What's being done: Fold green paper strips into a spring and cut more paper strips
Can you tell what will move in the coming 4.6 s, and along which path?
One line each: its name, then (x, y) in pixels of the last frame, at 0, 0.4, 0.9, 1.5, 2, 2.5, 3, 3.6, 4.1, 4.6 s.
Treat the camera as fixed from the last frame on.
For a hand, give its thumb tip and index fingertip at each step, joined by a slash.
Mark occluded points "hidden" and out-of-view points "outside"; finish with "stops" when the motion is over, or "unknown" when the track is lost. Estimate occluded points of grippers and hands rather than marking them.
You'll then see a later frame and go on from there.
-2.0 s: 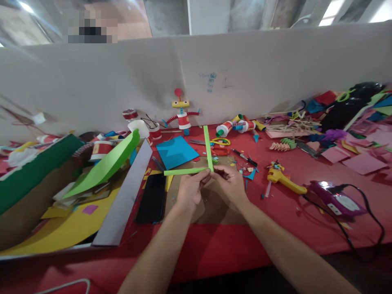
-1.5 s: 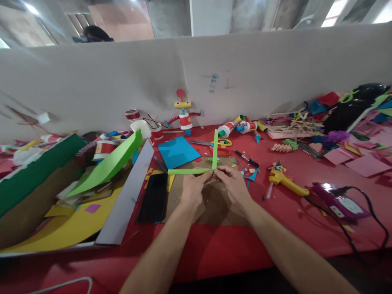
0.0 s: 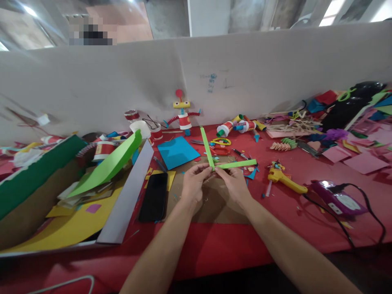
left hand: (213, 167)/(210, 164) (213, 169)/(213, 168) (210, 169)/(207, 168) (212, 170)/(209, 169) (215, 170)/(210, 167) (212, 168)/(211, 171) (216, 173)/(216, 168) (215, 174)/(216, 172) (214, 169)/(216, 170) (214, 168)/(216, 169)
right hand: (215, 168)/(212, 166) (216, 168)/(213, 170) (218, 166)/(214, 168) (212, 172)/(212, 171) (216, 168)/(213, 171) (215, 168)/(214, 168) (217, 169)/(219, 167) (217, 170)/(221, 167) (215, 170)/(216, 168) (215, 170)/(213, 170)

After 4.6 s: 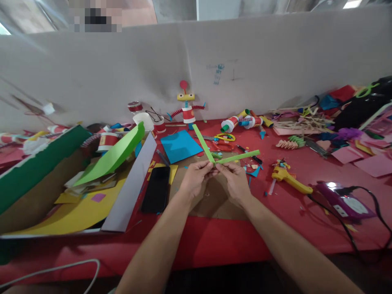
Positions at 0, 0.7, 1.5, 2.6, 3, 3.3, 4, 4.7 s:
right hand: (217, 166)/(215, 167) (219, 165)/(219, 166) (221, 163)/(220, 165) (217, 166)/(215, 161) (221, 163)/(217, 161) (223, 162)/(220, 159) (221, 163)/(220, 161) (218, 166)/(218, 163)

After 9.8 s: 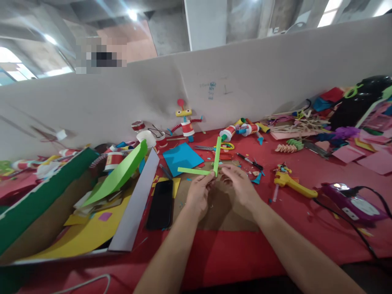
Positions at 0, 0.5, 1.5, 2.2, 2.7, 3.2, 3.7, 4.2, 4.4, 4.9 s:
right hand: (225, 168)/(222, 167) (218, 175)/(214, 171) (219, 175)/(218, 173) (216, 178)/(212, 175) (220, 173)/(218, 176) (221, 172)/(223, 182) (222, 171)/(225, 182) (218, 174)/(216, 176) (220, 174)/(218, 176) (220, 175)/(218, 179)

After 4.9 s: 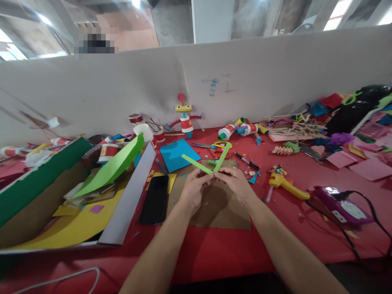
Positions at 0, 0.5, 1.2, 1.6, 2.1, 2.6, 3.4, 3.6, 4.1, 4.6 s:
right hand: (216, 174)/(214, 177) (216, 172)/(213, 174) (226, 164)/(224, 168) (220, 167)/(220, 174) (223, 164)/(219, 164) (215, 171)/(213, 169) (216, 171)/(213, 171) (215, 172)/(214, 172) (216, 171)/(213, 172) (213, 176)/(212, 173)

